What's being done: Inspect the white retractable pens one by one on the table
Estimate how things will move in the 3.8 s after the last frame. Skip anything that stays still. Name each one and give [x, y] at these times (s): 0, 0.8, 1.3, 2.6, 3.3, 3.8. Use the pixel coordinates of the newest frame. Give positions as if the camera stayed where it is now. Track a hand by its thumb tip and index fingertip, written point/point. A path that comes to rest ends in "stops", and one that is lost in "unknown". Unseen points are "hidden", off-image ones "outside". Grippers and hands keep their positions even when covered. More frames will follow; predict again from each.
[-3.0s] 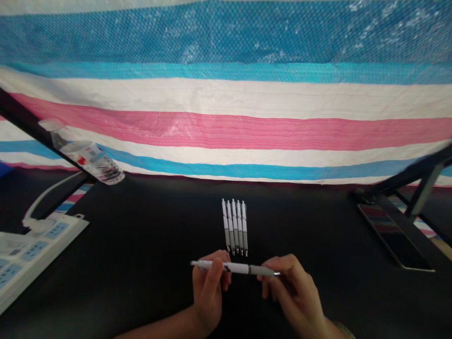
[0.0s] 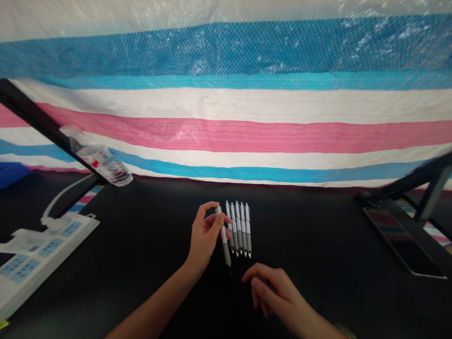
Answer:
white retractable pen with grey grip: [224, 237] [216, 232] [219, 227] [251, 225] [248, 226] [247, 226]
left hand: [226, 214]/[218, 206] [216, 230]/[226, 210] [217, 262]/[233, 218] [255, 259]/[260, 239] [254, 251]/[259, 247] [255, 251]/[258, 245]
right hand: [248, 277]/[242, 286] [254, 276]/[246, 272] [259, 267]/[244, 249] [267, 261]/[256, 235] [265, 254]/[257, 237] [263, 255]/[258, 238]

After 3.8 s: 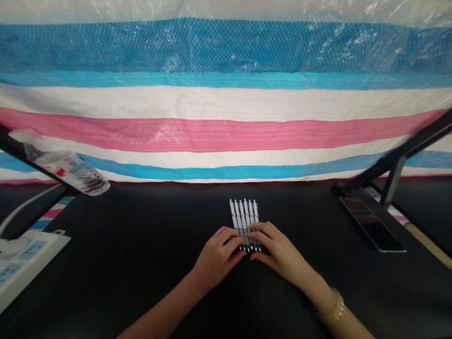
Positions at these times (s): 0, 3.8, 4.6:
white retractable pen with grey grip: [234, 225] [231, 227] [233, 253]
left hand: [244, 249]/[247, 243] [220, 235]/[236, 233] [230, 231]/[234, 219]
right hand: [252, 253]/[246, 236] [275, 245]/[264, 242] [236, 275]/[239, 288]

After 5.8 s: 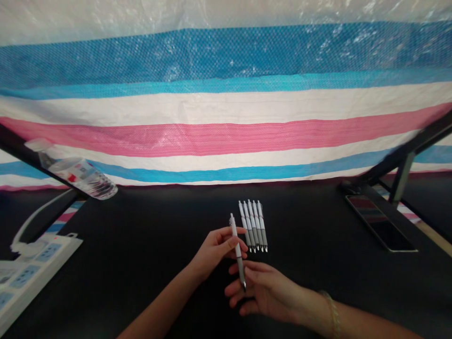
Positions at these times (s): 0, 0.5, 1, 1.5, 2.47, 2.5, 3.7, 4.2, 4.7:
left hand: [242, 238]/[246, 233] [241, 237]/[246, 232] [240, 235]/[246, 231] [239, 234]/[245, 230] [227, 221]/[230, 219] [228, 222]/[231, 221] [241, 242]/[242, 243] [239, 240]/[242, 240] [239, 239]/[241, 237]
right hand: [244, 268]/[233, 275] [245, 275]/[236, 274] [244, 275]/[235, 275] [243, 274]/[235, 279] [239, 310]/[240, 299] [239, 310]/[239, 298] [242, 283]/[236, 294] [245, 275]/[232, 289] [244, 275]/[233, 277]

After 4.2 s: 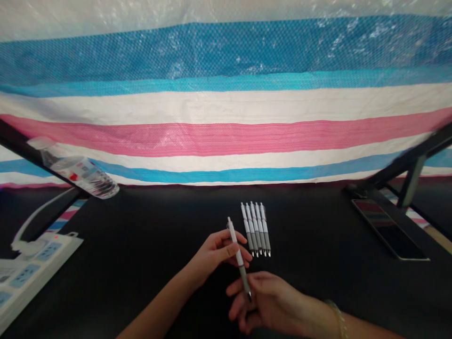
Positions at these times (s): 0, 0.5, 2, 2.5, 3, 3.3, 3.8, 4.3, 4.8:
white retractable pen with grey grip: [239, 258] [238, 255] [235, 252] [231, 245] [230, 231] [238, 226] stops
white retractable pen with grey grip: [247, 228] [247, 228] [247, 228] [247, 228] [247, 228] [247, 228] [247, 235] [262, 249] [233, 253]
left hand: [241, 244]/[245, 244] [242, 243]/[244, 241] [238, 234]/[229, 214] [234, 230]/[226, 210] [234, 226]/[226, 203] [232, 236]/[242, 228] [234, 240]/[246, 233] [239, 234]/[242, 226] [227, 226]/[233, 224]
right hand: [248, 282]/[234, 295] [247, 281]/[235, 282] [255, 300]/[230, 282] [251, 305]/[232, 298] [258, 287]/[244, 293] [256, 265]/[240, 255] [253, 273]/[241, 276] [291, 292]/[288, 298] [253, 292]/[224, 298]

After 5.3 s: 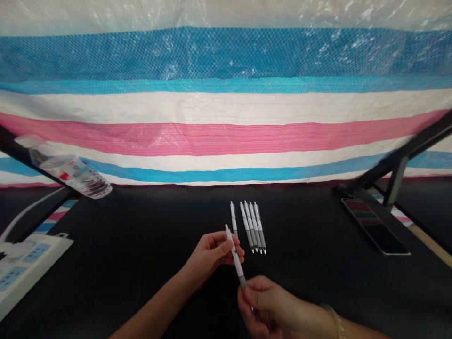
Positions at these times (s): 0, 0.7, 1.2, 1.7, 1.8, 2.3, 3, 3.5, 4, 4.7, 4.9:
white retractable pen with grey grip: [238, 265] [233, 259] [234, 260] [234, 260] [233, 260] [234, 260] [227, 256] [237, 264] [234, 261] [231, 251] [232, 252]
left hand: [237, 243]/[239, 246] [232, 232]/[237, 232] [233, 234]/[239, 232] [233, 233]/[238, 232] [233, 233]/[238, 232] [233, 233]/[237, 232] [216, 216]/[218, 215] [238, 239]/[237, 242] [232, 234]/[235, 235] [229, 230]/[232, 230] [230, 230]/[232, 230]
right hand: [241, 288]/[242, 315] [240, 289]/[229, 290] [240, 291]/[235, 289] [240, 287]/[236, 291] [240, 292]/[235, 287] [239, 290]/[237, 293] [240, 330]/[238, 307] [240, 306]/[240, 294] [241, 275]/[228, 286] [240, 272]/[231, 291] [238, 286]/[237, 292]

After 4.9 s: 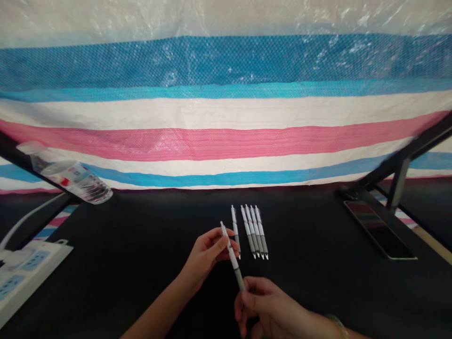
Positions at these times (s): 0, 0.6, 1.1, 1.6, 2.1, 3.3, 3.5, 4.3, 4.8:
white retractable pen with grey grip: [234, 259] [233, 259] [230, 259] [231, 262] [229, 259] [232, 233] stops
white retractable pen with grey grip: [247, 231] [247, 231] [247, 231] [247, 231] [247, 231] [247, 231] [247, 232] [252, 240] [234, 266]
left hand: [231, 236]/[233, 235] [231, 237]/[233, 238] [231, 234]/[224, 219] [231, 234]/[227, 226] [228, 233]/[224, 223] [238, 260]/[244, 234] [239, 265]/[246, 247] [234, 241]/[235, 237] [227, 237]/[235, 241]
right hand: [240, 294]/[239, 300] [241, 285]/[241, 308] [245, 275]/[228, 305] [246, 271]/[228, 303] [246, 270]/[229, 304] [256, 266]/[241, 253] [251, 263]/[246, 260] [285, 243]/[287, 248] [247, 287]/[228, 311]

